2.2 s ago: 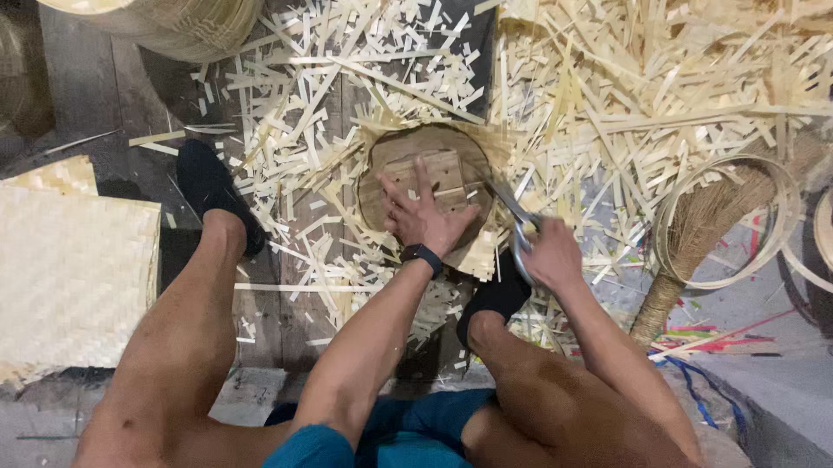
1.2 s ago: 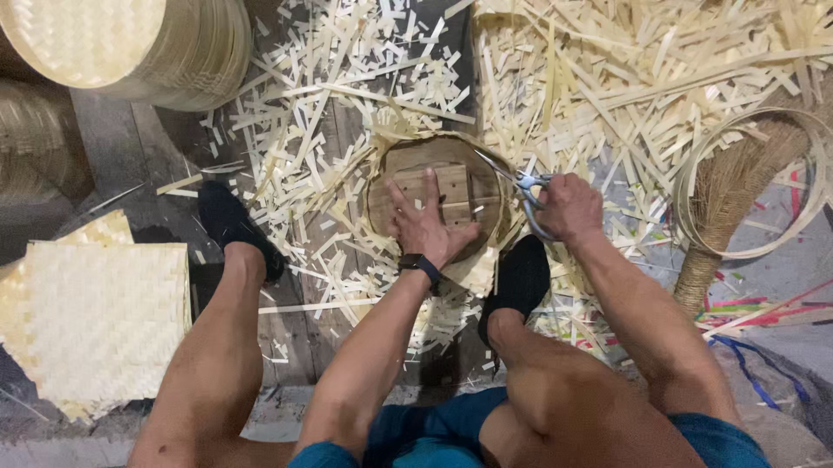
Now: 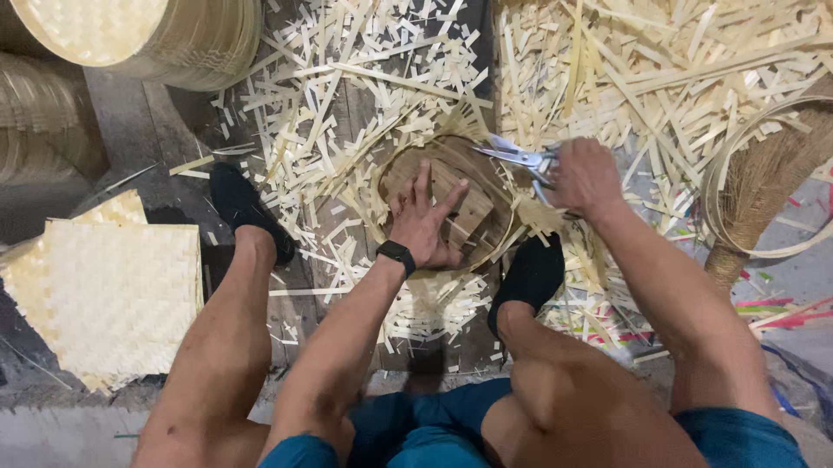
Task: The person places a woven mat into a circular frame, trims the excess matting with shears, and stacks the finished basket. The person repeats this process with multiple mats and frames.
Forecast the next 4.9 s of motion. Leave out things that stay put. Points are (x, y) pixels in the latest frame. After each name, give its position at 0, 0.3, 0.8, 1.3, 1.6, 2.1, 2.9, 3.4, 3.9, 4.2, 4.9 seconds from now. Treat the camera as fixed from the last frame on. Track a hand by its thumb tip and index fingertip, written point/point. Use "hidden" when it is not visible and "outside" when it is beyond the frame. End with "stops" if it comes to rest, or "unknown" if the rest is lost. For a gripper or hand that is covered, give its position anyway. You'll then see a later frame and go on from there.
large metal shears: (536, 161) (536, 161) (516, 157) (496, 150) (510, 155) (483, 160) (491, 169) (481, 167) (508, 162) (656, 100) (642, 125)
round wooden mold with block handle: (445, 205) (439, 205) (438, 205) (443, 212) (433, 212) (434, 219) (434, 217) (434, 222) (434, 217) (435, 217) (448, 229)
round woven bamboo basket: (445, 207) (439, 207) (438, 206) (442, 212) (433, 211) (434, 218) (433, 216) (433, 221) (432, 216) (434, 217) (446, 223)
left hand: (455, 260)/(466, 182) (464, 228)/(430, 164) (476, 245)/(449, 171) (450, 265)/(469, 189) (457, 253)/(420, 173) (434, 237)/(451, 181) (457, 259)/(417, 170) (445, 273)/(439, 179) (461, 258)/(433, 179) (466, 241)/(432, 170) (456, 160)/(450, 153)
right hand: (537, 177)/(569, 165) (549, 175)/(568, 163) (524, 177)/(557, 161) (517, 162)/(538, 145) (536, 167)/(546, 152) (511, 166)/(536, 173) (519, 173)/(542, 168) (520, 173)/(537, 160) (525, 167)/(543, 164) (621, 119)/(642, 136) (500, 203)/(506, 206)

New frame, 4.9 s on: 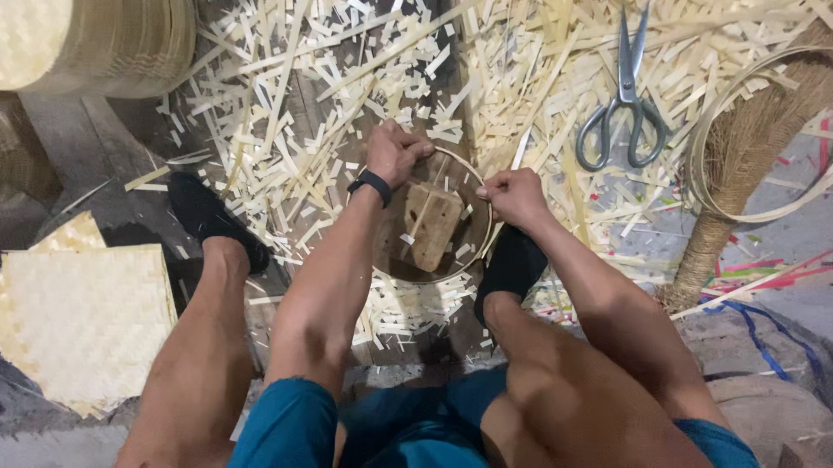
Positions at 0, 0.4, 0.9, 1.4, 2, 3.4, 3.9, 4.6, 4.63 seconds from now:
round wooden mold with block handle: (429, 218) (418, 211) (423, 198) (424, 184) (436, 159) (429, 150) stops
round woven bamboo basket: (426, 214) (419, 209) (423, 201) (422, 186) (407, 142) (358, 175) (392, 171) (13, 13) (12, 10)
left hand: (430, 148)/(424, 141) (352, 189)/(346, 194) (345, 196)/(354, 196) (380, 240)/(385, 235) (366, 222)/(364, 203) (254, 157)/(261, 154) (482, 195)/(454, 160) (30, 45)/(30, 11) (33, 42)/(29, 10)
right hand: (480, 190)/(486, 193) (481, 206)/(484, 202) (489, 205)/(485, 202) (476, 219)/(474, 200) (469, 184)/(483, 159) (491, 198)/(474, 202) (498, 215)/(497, 211) (495, 208)/(495, 205) (495, 208)/(495, 205)

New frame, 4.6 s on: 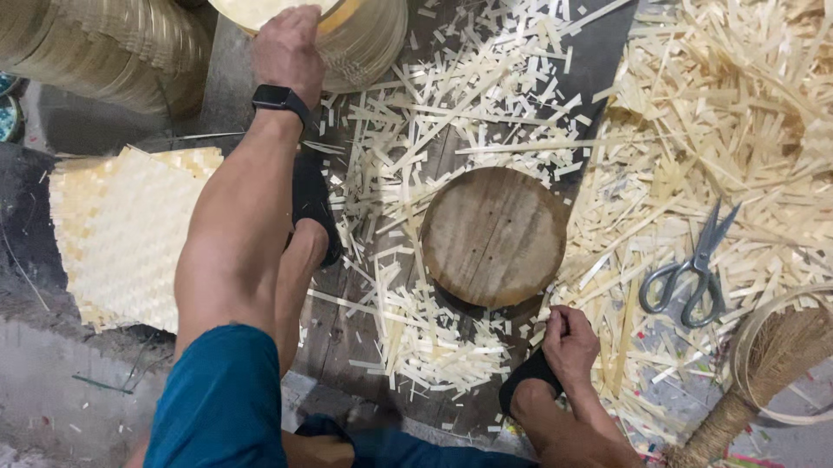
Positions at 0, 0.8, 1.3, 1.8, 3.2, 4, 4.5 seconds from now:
round woven bamboo basket: (284, 5) (285, 5) outside stops
square woven bamboo mat: (141, 238) (141, 238) (157, 226) (85, 198) (499, 235) (474, 223) (505, 235)
thin bamboo hoop frame: (799, 354) (799, 354) (799, 354) (799, 354) (799, 354) outside outside
left hand: (304, 37)/(320, 20) (299, 46)/(311, 6) (226, 261)/(205, 246) (66, 199)/(53, 191) (438, 237)/(430, 227) (426, 235)/(408, 220) (468, 191)/(459, 170)
right hand: (555, 312)/(555, 310) (555, 310)/(555, 307) (555, 309)/(557, 306) (559, 310)/(561, 307) (561, 274)/(568, 269) (765, 379)/(768, 378) outside

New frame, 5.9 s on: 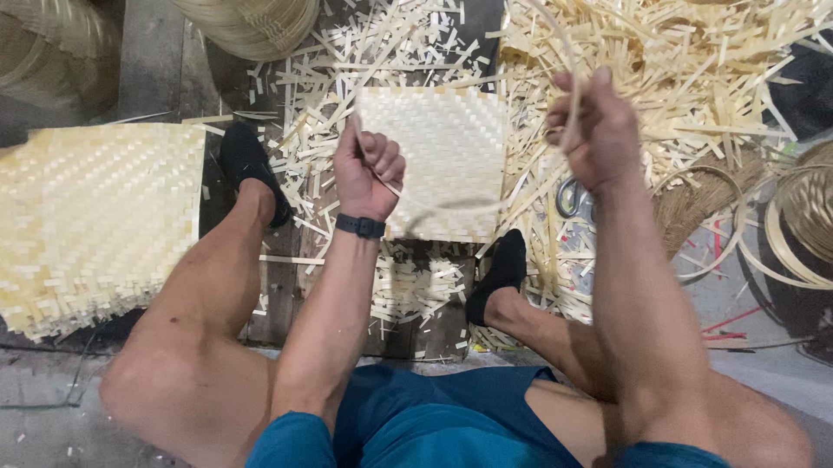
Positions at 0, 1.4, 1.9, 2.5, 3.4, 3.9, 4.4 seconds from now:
square woven bamboo mat: (432, 164) (432, 164) (432, 164) (432, 164) (425, 169) (423, 167) (425, 179)
thin bamboo hoop frame: (466, 97) (421, 154) (424, 159) (419, 161) (422, 137) (425, 140) (428, 155)
left hand: (350, 117)/(364, 152) (359, 169)/(353, 161) (359, 174)/(354, 168) (359, 178)/(351, 170) (420, 106)/(417, 111) (421, 112)/(411, 122) (397, 105)/(391, 97)
right hand: (598, 75)/(555, 93) (486, 166)/(490, 161) (490, 165)/(495, 161) (484, 168)/(489, 164) (440, 123)/(446, 103) (463, 111)/(464, 132) (394, 97)/(398, 108)

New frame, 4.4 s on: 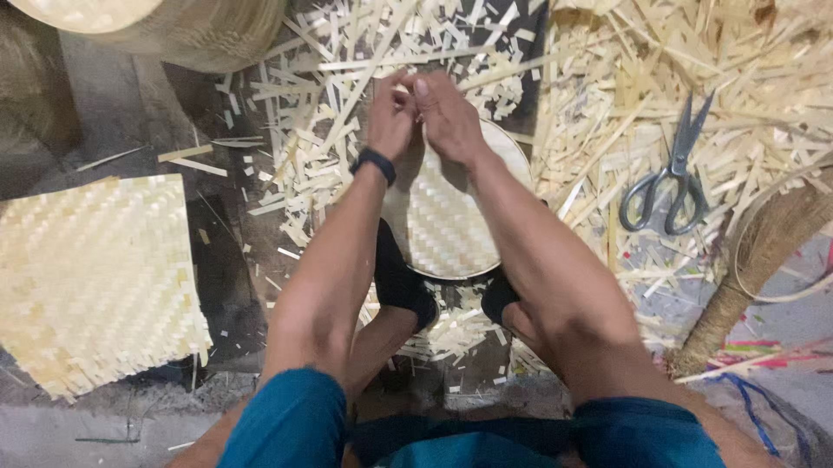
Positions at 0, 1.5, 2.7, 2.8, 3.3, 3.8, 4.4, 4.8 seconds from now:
large metal shears: (675, 169) (675, 169) (675, 169) (675, 169) (689, 161) (660, 192) (575, 182) (561, 168)
round wooden mold with block handle: hidden hidden (477, 184) (482, 185) (480, 202) (483, 194) (485, 213) (479, 209)
square woven bamboo mat: (453, 199) (456, 185) (471, 186) (476, 186) (479, 197) (487, 194) (486, 209) (482, 207)
thin bamboo hoop frame: (456, 199) (456, 186) hidden hidden (480, 204) (484, 197) (485, 214) (479, 211)
left hand: (415, 90)/(407, 75) (374, 162)/(383, 171) (334, 180)/(336, 166) (308, 182)/(304, 163) (479, 201)/(414, 182) (517, 215)/(447, 158) (498, 251)/(492, 169) (478, 255)/(496, 175)
right hand: (409, 97)/(416, 103) (523, 185)/(532, 193) (446, 235)/(488, 156) (453, 244)/(493, 177) (630, 169)/(667, 158) (636, 220)/(649, 217) (589, 208)/(607, 185) (575, 188)/(596, 171)

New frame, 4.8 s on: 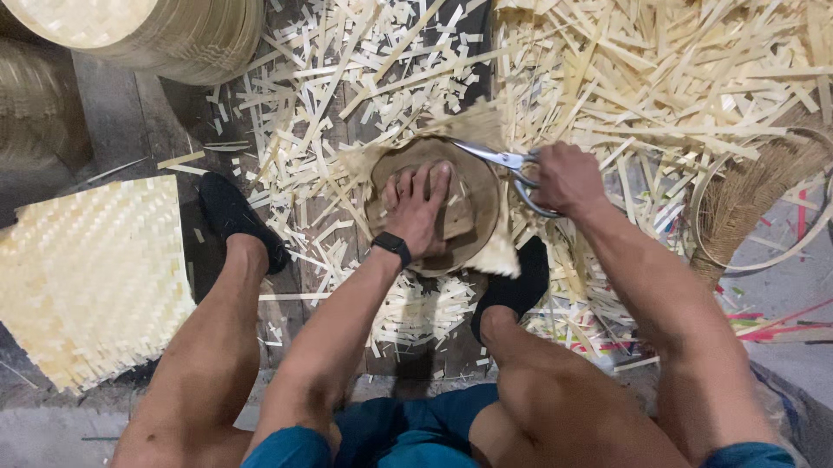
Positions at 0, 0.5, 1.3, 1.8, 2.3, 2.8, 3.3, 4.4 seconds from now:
large metal shears: (515, 162) (518, 166) (517, 167) (510, 168) (499, 166) (478, 161) (476, 162) (504, 175)
square woven bamboo mat: (435, 203) (428, 206) (425, 214) (421, 212) (425, 214) (426, 217) (424, 208) (423, 217)
left hand: (439, 251)/(442, 170) (452, 256)/(433, 173) (429, 261)/(432, 182) (455, 234)/(384, 188) (452, 254)/(404, 182) (435, 266)/(425, 183) (470, 227)/(408, 173) (467, 223)/(402, 183)
right hand: (528, 179)/(548, 162) (528, 182)/(545, 161) (523, 180)/(542, 170) (523, 180)/(540, 168) (519, 185)/(535, 157) (507, 180)/(531, 159) (506, 171)/(519, 152) (522, 183)/(540, 166)

